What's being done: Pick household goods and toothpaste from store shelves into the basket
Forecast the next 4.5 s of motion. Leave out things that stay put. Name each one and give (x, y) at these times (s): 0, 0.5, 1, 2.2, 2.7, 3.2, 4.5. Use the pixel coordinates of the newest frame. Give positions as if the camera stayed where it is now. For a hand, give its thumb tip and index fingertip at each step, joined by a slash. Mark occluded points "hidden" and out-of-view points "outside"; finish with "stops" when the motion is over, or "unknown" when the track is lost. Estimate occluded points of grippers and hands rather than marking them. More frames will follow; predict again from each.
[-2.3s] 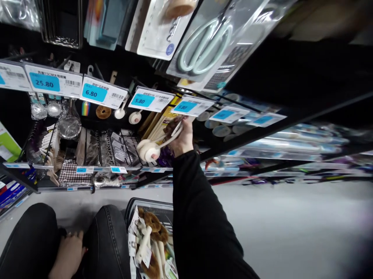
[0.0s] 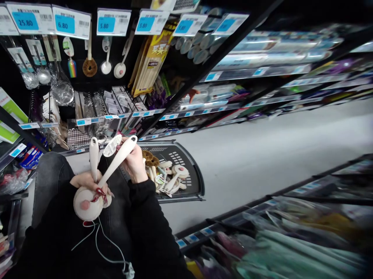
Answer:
white long-handled dish brush: (106, 177) (100, 167) (104, 167) (113, 187) (192, 181) hidden hidden
white long-handled dish brush: (96, 172) (90, 169) (94, 167) (100, 179) (87, 157) (84, 152) (106, 183)
left hand: (99, 191)/(100, 195) (94, 182)/(96, 183) (100, 173)/(99, 181) (110, 183)/(112, 192) (85, 145)/(89, 148) (88, 147)/(95, 151) (111, 171)/(114, 172)
right hand: (115, 146)/(118, 141) (133, 148)/(131, 151) (131, 149)/(130, 149) (145, 150)/(142, 149) (211, 192)/(213, 196) unknown

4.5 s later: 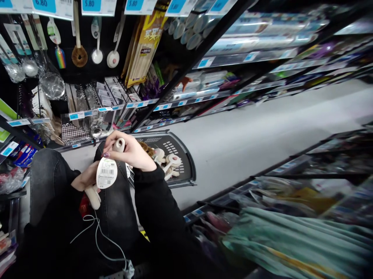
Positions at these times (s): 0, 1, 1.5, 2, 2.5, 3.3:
white long-handled dish brush: (100, 177) (94, 166) (96, 167) (97, 166) (144, 175) (168, 166)
left hand: (105, 164)/(109, 165) (90, 142)/(103, 150) (99, 147)/(102, 156) (108, 157)/(105, 157) (122, 171)/(125, 159) (86, 150)/(88, 148)
right hand: (105, 155)/(108, 147) (105, 148)/(109, 153) (113, 136)/(109, 146) (109, 151)/(110, 151) (190, 159)/(185, 160) (154, 166)/(152, 168)

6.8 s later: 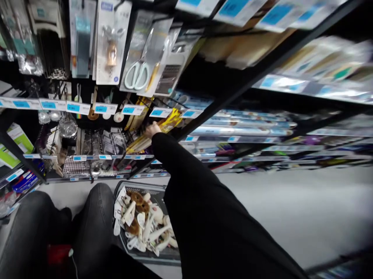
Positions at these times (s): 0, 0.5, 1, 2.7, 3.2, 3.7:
yellow pack of bamboo chopsticks: hidden (160, 140) hidden (117, 225) (134, 257) outside
yellow pack of bamboo chopsticks: hidden (157, 138) hidden (72, 217) (70, 221) (83, 217)

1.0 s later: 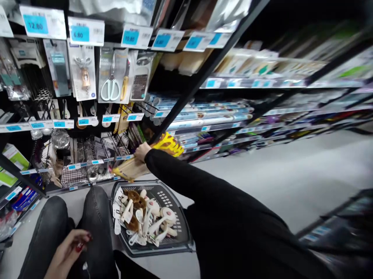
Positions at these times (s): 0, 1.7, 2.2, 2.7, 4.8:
yellow pack of bamboo chopsticks: hidden (106, 211) (112, 218) (145, 252) hidden
yellow pack of bamboo chopsticks: hidden (71, 222) (71, 227) (82, 221) (84, 218)
left hand: (79, 242)/(87, 234) (76, 215)/(81, 210) (76, 214)/(79, 207) (77, 217)/(79, 209) (80, 213)/(81, 207)

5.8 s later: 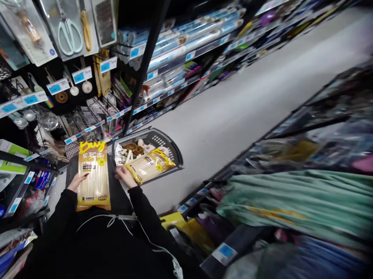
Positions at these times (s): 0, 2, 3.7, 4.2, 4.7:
yellow pack of bamboo chopsticks: (93, 175) (98, 155) (151, 159) (149, 149) (147, 140)
left hand: (89, 175)/(89, 170) (88, 153)/(98, 153) (82, 172)/(83, 169) stops
right hand: (109, 170)/(112, 169) (105, 158)/(107, 153) (150, 159)/(151, 159) unknown

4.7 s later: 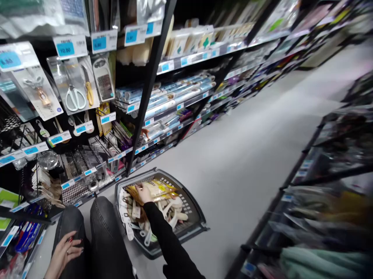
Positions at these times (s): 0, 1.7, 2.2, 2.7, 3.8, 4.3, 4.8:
yellow pack of bamboo chopsticks: (153, 190) hidden (146, 193) stops
yellow pack of bamboo chopsticks: (105, 122) (105, 122) (113, 128) (125, 138) (99, 275) outside outside

